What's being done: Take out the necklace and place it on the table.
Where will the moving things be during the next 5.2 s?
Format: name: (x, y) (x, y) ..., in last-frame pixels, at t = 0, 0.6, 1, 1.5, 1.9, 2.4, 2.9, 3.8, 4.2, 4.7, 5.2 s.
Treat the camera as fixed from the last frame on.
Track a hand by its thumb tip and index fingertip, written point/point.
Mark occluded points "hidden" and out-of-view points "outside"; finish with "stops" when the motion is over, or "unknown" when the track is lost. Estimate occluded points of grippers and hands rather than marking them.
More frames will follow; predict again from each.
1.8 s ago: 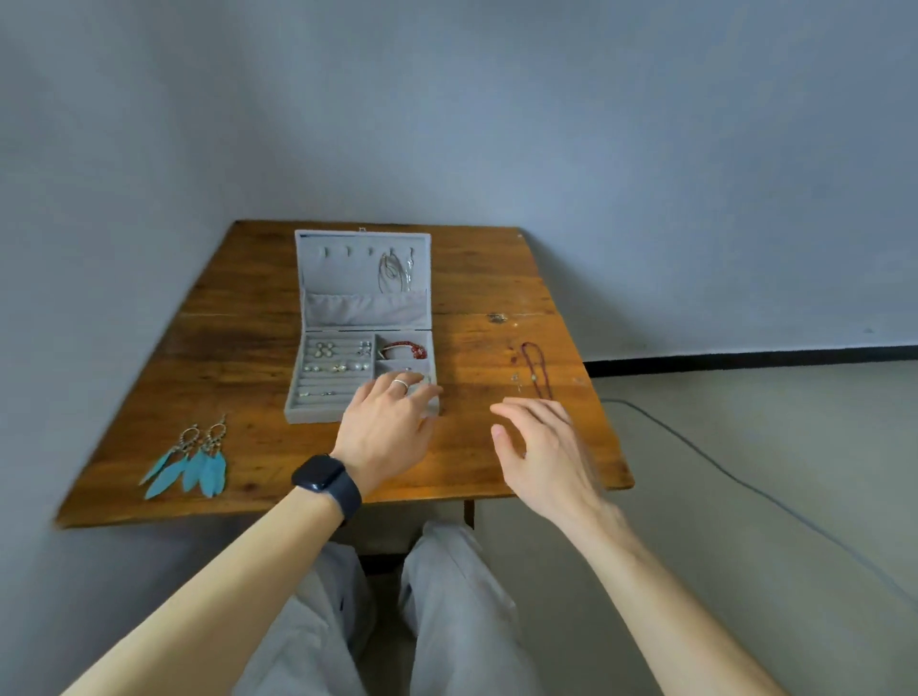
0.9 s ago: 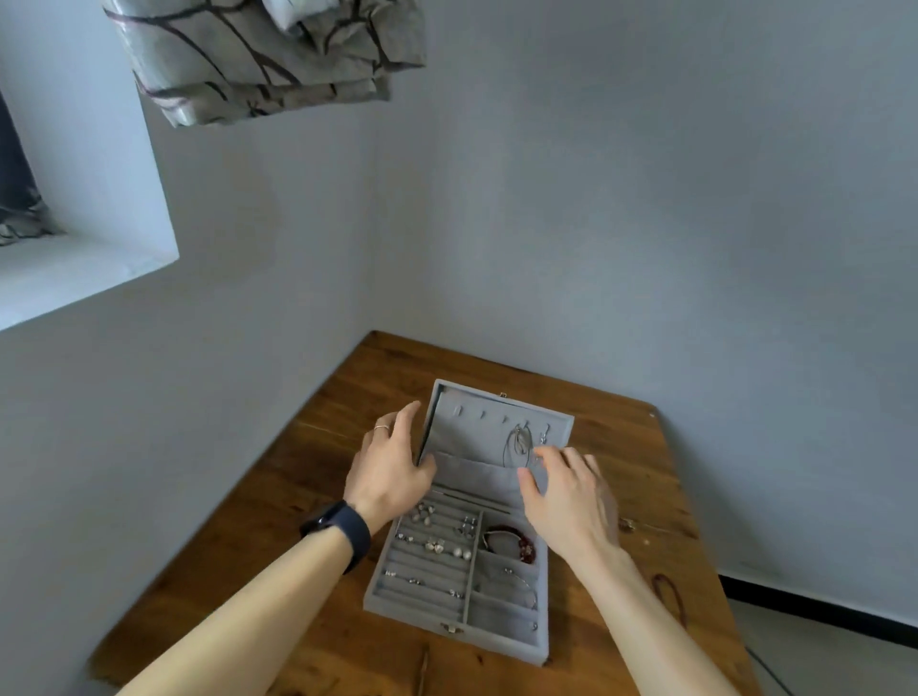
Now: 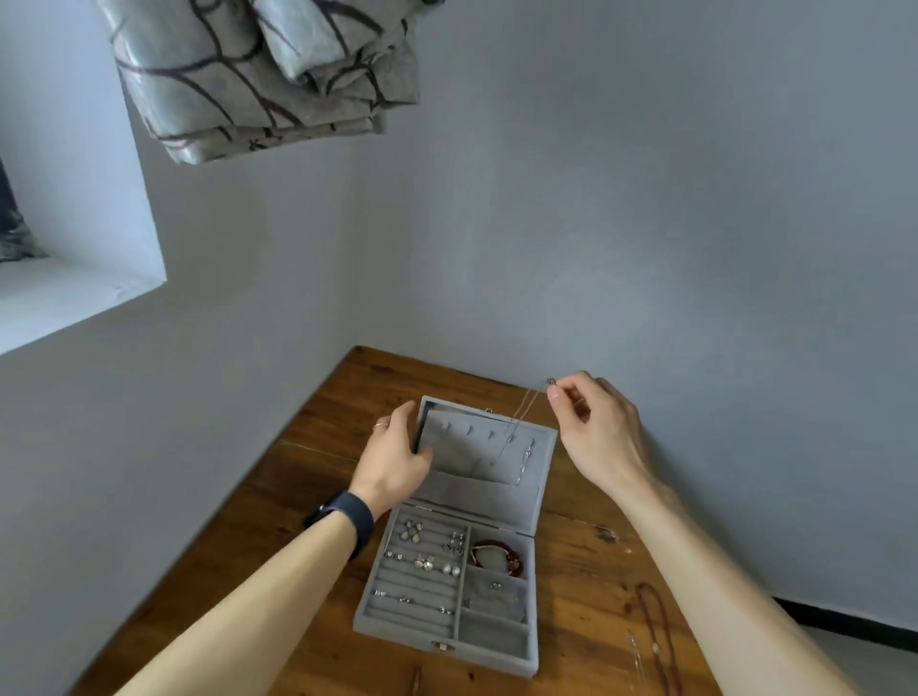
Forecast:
cord necklace with white disc pendant: (512, 431) (562, 481) (578, 695) outside outside outside outside outside outside (696, 691) (695, 689)
left hand: (430, 444)/(411, 400) (605, 385)/(599, 373) (614, 453)/(610, 468) (420, 550)/(432, 554) (427, 589)/(433, 583) (434, 583)/(437, 575) (437, 653)/(462, 622) (652, 579)/(640, 567) (672, 547)/(658, 542) (666, 547)/(654, 539) (668, 550)/(665, 546)
right hand: (555, 389)/(554, 398) (625, 366)/(616, 368) (593, 579)/(551, 575) outside outside outside outside outside outside outside outside

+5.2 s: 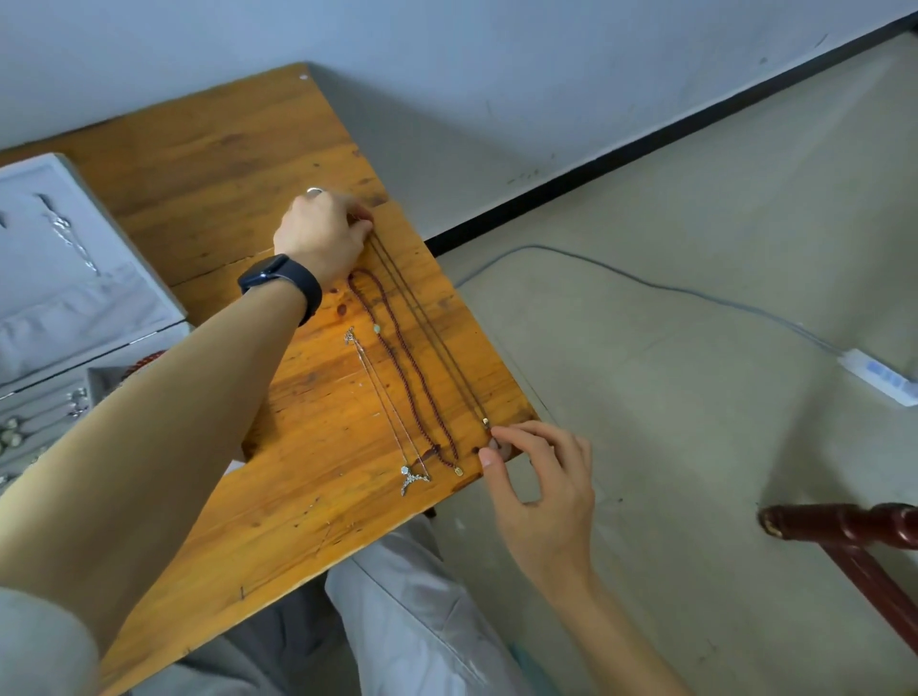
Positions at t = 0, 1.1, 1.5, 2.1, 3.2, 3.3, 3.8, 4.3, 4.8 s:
thin silver chain necklace with small pendant: (67, 234) (67, 234) (67, 234) (67, 234) (70, 241) (70, 246) outside outside outside
left hand: (364, 216)/(366, 212) (340, 266)/(334, 223) (267, 425)/(255, 359) outside outside outside outside unknown
right hand: (489, 450)/(495, 431) (507, 457)/(506, 437) (403, 455)/(393, 426) (152, 422)/(142, 381) (49, 226)/(64, 226) (47, 223)/(58, 224) outside unknown

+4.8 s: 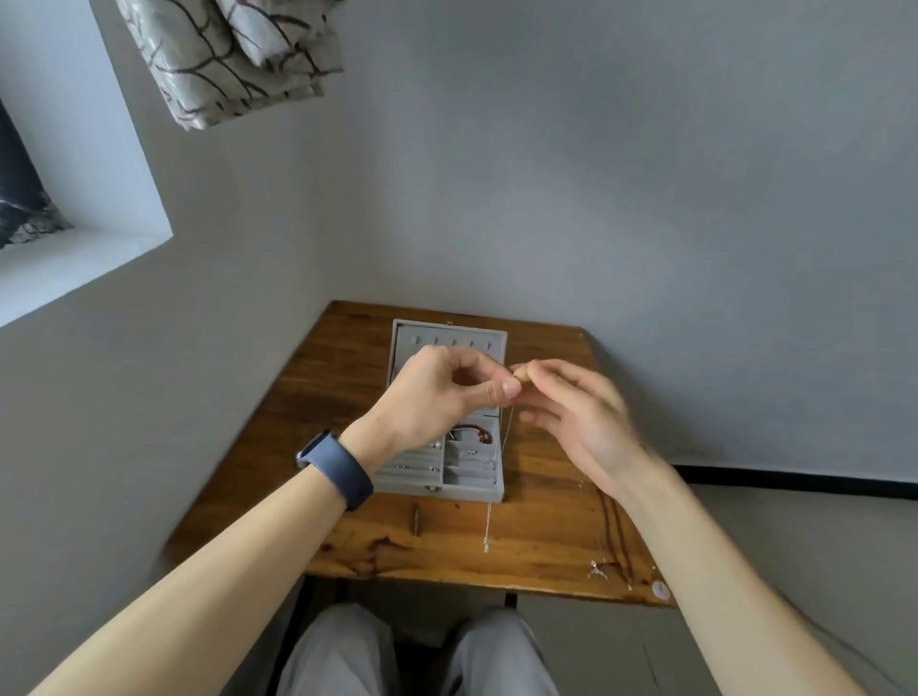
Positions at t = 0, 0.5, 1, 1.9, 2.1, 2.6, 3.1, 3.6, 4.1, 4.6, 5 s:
thin silver chain necklace with small pendant: (502, 452) (475, 520) (471, 526) (500, 517) (507, 524) (552, 534) (637, 517) (656, 524) (656, 526) (652, 523) (650, 508)
left hand: (517, 384)/(513, 386) (471, 424)/(474, 434) (442, 414)/(438, 426) (465, 425)/(467, 432) (479, 427)/(483, 434) (525, 463)/(527, 449) (607, 435)/(612, 438) (641, 446)/(639, 448) (643, 450)/(640, 454) (632, 444)/(631, 450) (633, 443)/(632, 443)
right hand: (528, 370)/(510, 373) (484, 501)/(474, 511) (505, 594)/(498, 608) (553, 624)/(540, 619) (562, 628)/(553, 611) (615, 633)/(609, 618) (686, 609)/(686, 605) (683, 597)/(691, 605) (685, 595)/(688, 595) (683, 596)/(687, 594) (706, 600)/(699, 591)

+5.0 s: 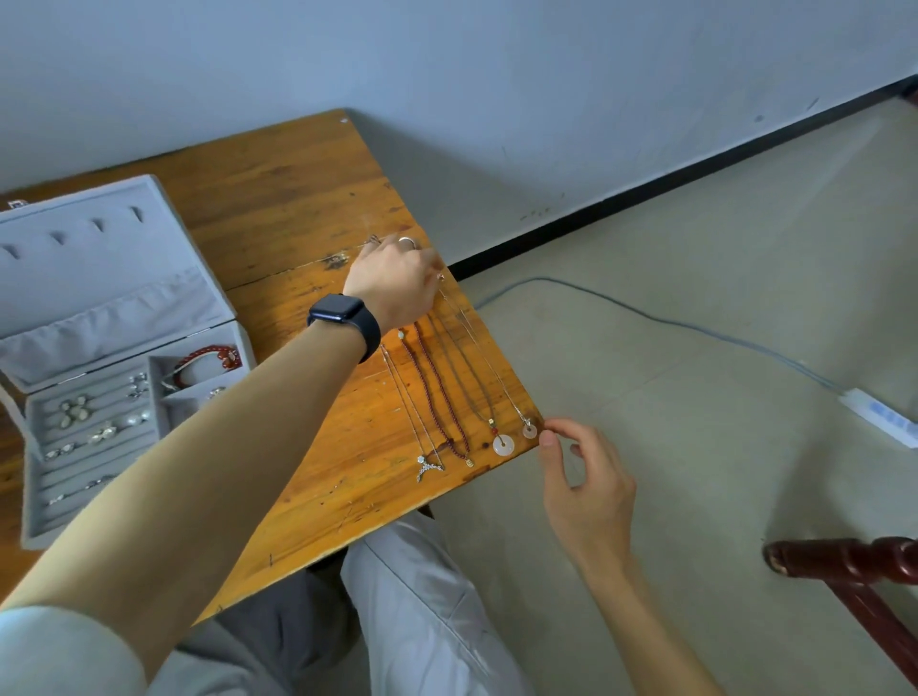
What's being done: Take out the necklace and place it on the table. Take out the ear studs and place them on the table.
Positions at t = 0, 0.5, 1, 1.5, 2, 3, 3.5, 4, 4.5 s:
pearl drop earring: (66, 413) (66, 413) (66, 413) (66, 413) (50, 422) (12, 443) (45, 629) (85, 594) (88, 572)
pearl drop earring: (80, 409) (80, 409) (80, 409) (80, 409) (80, 409) (63, 403) (78, 609) (95, 592) (99, 570)
left hand: (432, 264)/(436, 261) (376, 377)/(371, 339) (153, 529)/(138, 467) outside (13, 442)/(18, 399) outside outside/(13, 621) (36, 586)/(54, 577) (49, 561)/(63, 550)
right hand: (548, 437)/(542, 427) (482, 435)/(477, 410) (245, 514)/(229, 472) (104, 516)/(91, 475) (53, 409)/(51, 384) (49, 385)/(50, 388) (62, 604)/(51, 593) (69, 582)/(65, 575) (81, 562)/(85, 548)

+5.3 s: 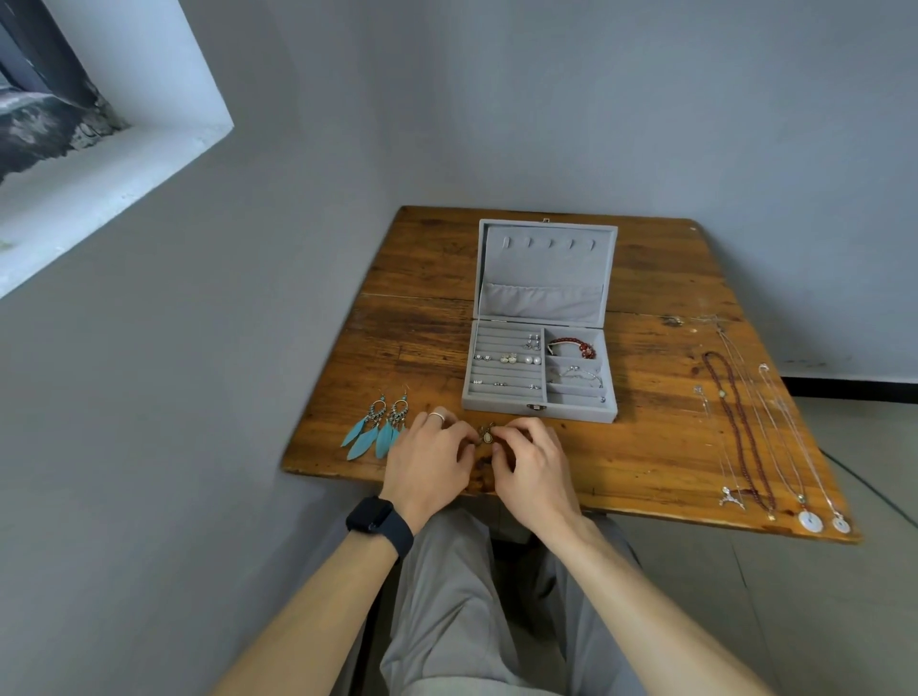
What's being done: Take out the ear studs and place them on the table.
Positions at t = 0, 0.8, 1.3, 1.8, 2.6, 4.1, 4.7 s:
butterfly wing ear stud: (529, 342) (529, 342) (529, 342) (529, 342) hidden (508, 451) (517, 438)
butterfly wing ear stud: (536, 342) (536, 342) (536, 342) (536, 342) hidden (525, 448) (525, 438)
left hand: (472, 438)/(475, 426) (475, 418)/(470, 415) (471, 418)/(472, 413) (461, 415)/(467, 402) (524, 320)/(523, 326) (509, 426)/(506, 423) (516, 418)/(510, 412)
right hand: (498, 449)/(496, 429) (500, 452)/(496, 431) (501, 454)/(497, 433) (514, 436)/(505, 415) (539, 327)/(535, 322) (529, 436)/(526, 433) (528, 419)/(527, 415)

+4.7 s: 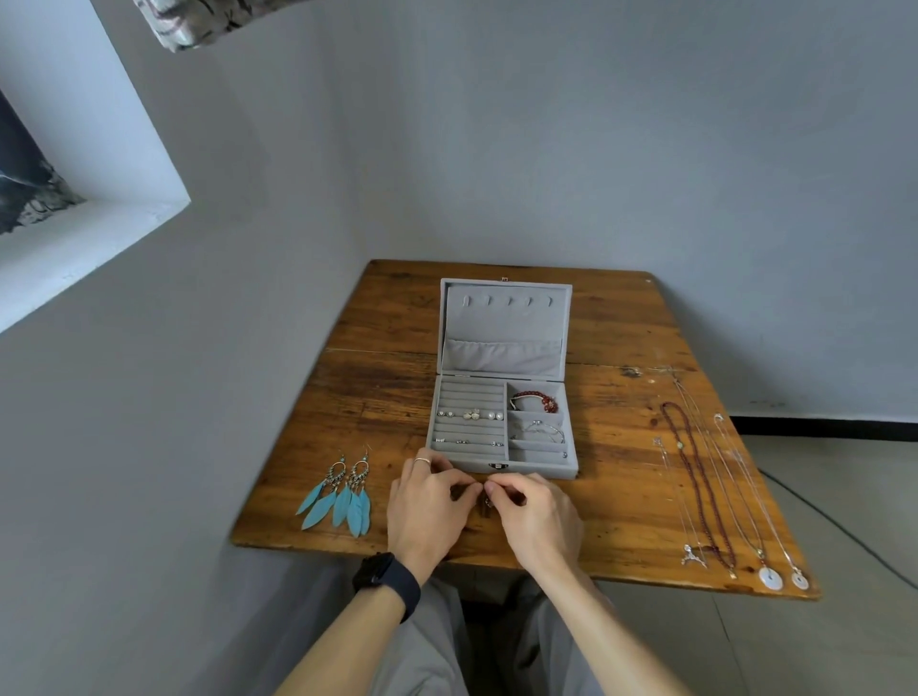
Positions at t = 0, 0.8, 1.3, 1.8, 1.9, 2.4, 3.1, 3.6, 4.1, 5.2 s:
small round ear stud: (442, 413) (442, 413) (442, 413) (442, 413) (442, 413) (442, 413) (450, 430) (457, 443) (516, 509) (525, 508)
small round ear stud: (450, 413) (450, 413) (450, 413) (450, 413) (450, 413) (450, 413) (490, 447) (523, 476) (525, 507) (531, 510)
left hand: (477, 479)/(472, 471) (469, 499)/(468, 488) (471, 497)/(471, 480) (450, 487)/(455, 474) (441, 479)/(446, 465) (430, 410)/(436, 392) (435, 405)/(440, 403) (457, 440)/(452, 437) (514, 497)/(515, 491) (521, 504)/(521, 488)
right hand: (490, 479)/(489, 475) (498, 517)/(500, 503) (500, 516)/(501, 489) (508, 512)/(503, 483) (511, 500)/(503, 472) (484, 408)/(478, 392) (450, 412)/(447, 403) (527, 488)/(523, 481) (530, 509)/(528, 504) (535, 514)/(536, 499)

